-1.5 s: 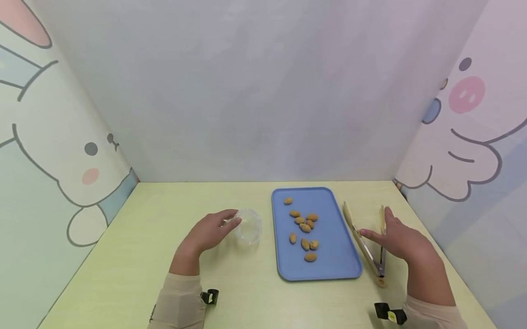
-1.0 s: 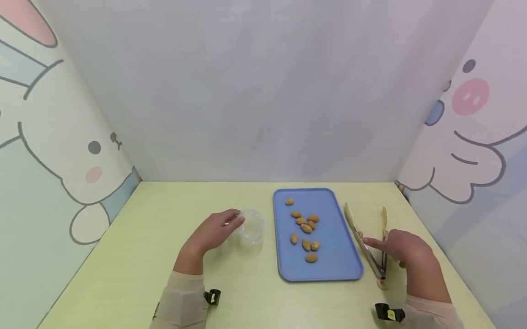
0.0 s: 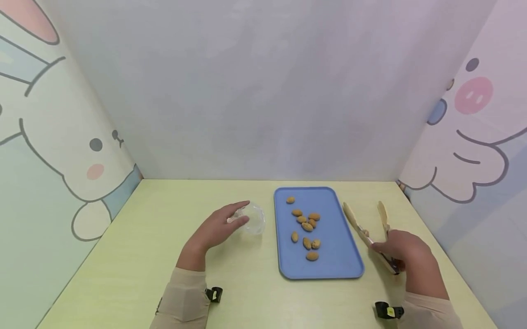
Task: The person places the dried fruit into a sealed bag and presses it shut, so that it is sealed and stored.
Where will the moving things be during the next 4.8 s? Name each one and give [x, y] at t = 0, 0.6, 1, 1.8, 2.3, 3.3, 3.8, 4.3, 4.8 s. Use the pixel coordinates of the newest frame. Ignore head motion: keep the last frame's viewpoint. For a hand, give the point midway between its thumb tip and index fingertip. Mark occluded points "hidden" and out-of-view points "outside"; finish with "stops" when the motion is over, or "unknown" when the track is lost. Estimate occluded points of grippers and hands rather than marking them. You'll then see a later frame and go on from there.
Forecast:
cream-tipped metal tongs: [378, 238] [379, 233] [380, 229] [387, 212] [378, 208] [363, 216] [360, 224] [354, 227] [349, 228]
left hand: [248, 213] [248, 221] [250, 222] [247, 221] [249, 225] stops
right hand: [384, 252] [386, 244] [389, 247] [396, 219] [384, 212] [368, 226] [365, 235] [359, 239] [355, 241]

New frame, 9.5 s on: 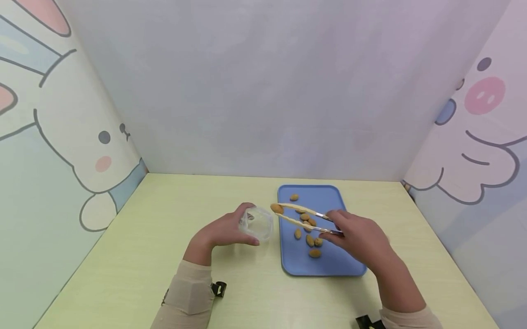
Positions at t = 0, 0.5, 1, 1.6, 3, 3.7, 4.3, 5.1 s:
cream-tipped metal tongs: [322, 223] [314, 227] [307, 232] [317, 226] [347, 218] [351, 220] [352, 222] [350, 227]
brown almond: [277, 208] [270, 215] [263, 223] stops
right hand: [327, 236] [319, 238] [311, 242] [319, 236] [355, 234] [360, 235] [360, 236] [354, 239]

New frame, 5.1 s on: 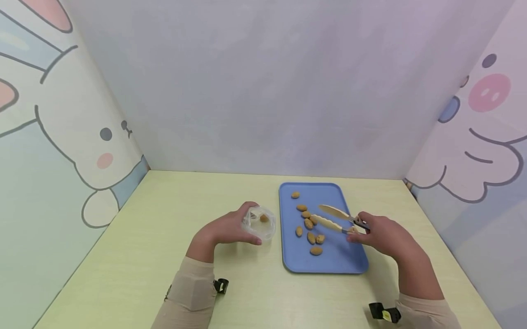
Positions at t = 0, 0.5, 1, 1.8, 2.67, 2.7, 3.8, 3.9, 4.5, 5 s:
cream-tipped metal tongs: [351, 225] [349, 228] [348, 229] [349, 228] [349, 222] [349, 222] [342, 216] [340, 216] [328, 220] [315, 227]
brown almond: [313, 220] [313, 220] [313, 220] [316, 216] [316, 207] [316, 207] [302, 199] [300, 198] [286, 205] [274, 216]
right hand: [355, 237] [353, 238] [353, 239] [353, 238] [354, 234] [354, 234] [346, 231] [344, 230] [330, 230] [318, 236]

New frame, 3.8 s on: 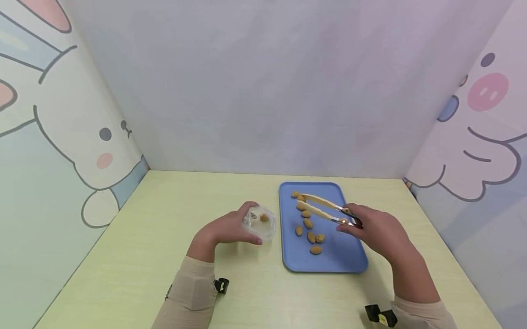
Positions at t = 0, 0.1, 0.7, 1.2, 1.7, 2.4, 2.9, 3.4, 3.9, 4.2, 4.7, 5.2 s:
cream-tipped metal tongs: [342, 215] [340, 215] [328, 219] [315, 227] [306, 233] [302, 235] [315, 226] [332, 217] [333, 215] [335, 215] [339, 214] [350, 220]
brown almond: [301, 198] [300, 198] [286, 205] [273, 216] [265, 224] [259, 222] [257, 223] [257, 225] stops
right hand: [346, 230] [344, 229] [330, 229] [318, 236] [308, 241] [305, 242] [318, 234] [334, 227] [338, 227] [338, 227] [343, 228] [358, 235]

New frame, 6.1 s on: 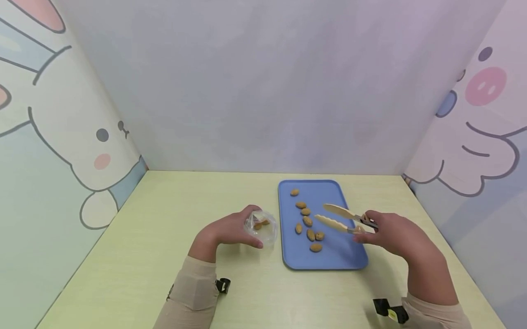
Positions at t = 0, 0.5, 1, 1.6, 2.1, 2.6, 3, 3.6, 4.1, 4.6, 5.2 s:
cream-tipped metal tongs: [357, 224] [358, 234] [356, 240] [358, 240] [359, 238] [356, 230] [350, 225] [341, 225] [326, 225] [318, 225] [308, 229]
brown almond: [319, 236] [319, 236] [319, 236] [322, 233] [323, 228] [320, 217] [317, 215] [309, 216] [296, 217] [286, 217] [277, 222]
right hand: [361, 234] [365, 246] [365, 251] [367, 252] [368, 251] [363, 244] [358, 241] [348, 240] [335, 240] [325, 238] [315, 240]

